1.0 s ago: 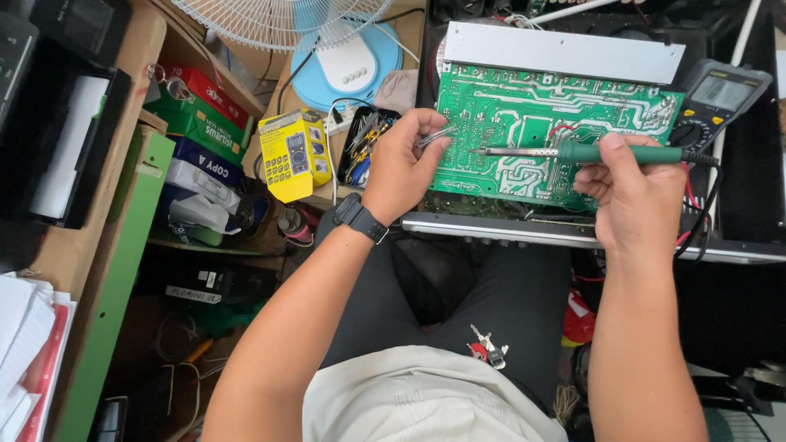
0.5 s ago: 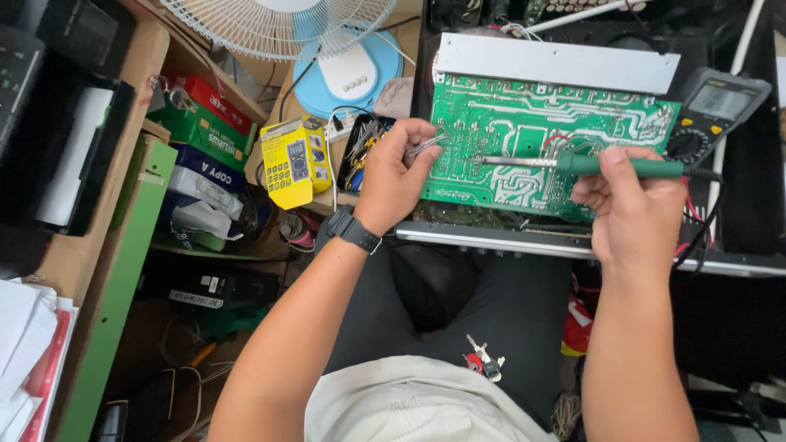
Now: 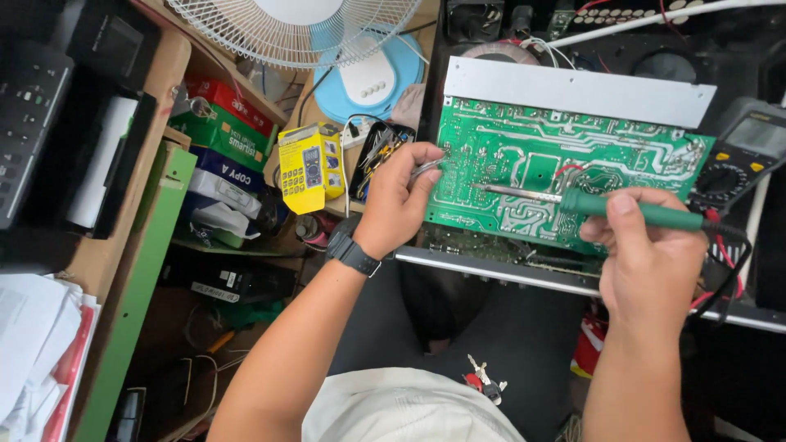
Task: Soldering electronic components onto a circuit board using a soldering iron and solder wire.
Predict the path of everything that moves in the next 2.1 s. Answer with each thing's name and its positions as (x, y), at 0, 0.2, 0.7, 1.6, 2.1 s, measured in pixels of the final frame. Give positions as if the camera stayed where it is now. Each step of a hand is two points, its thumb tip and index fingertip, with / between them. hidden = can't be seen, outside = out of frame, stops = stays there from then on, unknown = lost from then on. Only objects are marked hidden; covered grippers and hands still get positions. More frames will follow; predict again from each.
green-handled soldering iron: (586, 204) (587, 202) (602, 205) (590, 204) (587, 201)
coil of silver solder wire: (426, 168) (426, 168) (425, 169) (404, 183) (413, 193)
left hand: (433, 171)/(438, 155) (434, 171)/(438, 157) (435, 172)/(437, 158) (403, 190)/(410, 183) (417, 192)/(420, 190)
right hand: (619, 194)/(616, 199) (620, 195)/(613, 197) (653, 192)/(635, 207) (628, 189)/(622, 202) (628, 188)/(622, 202)

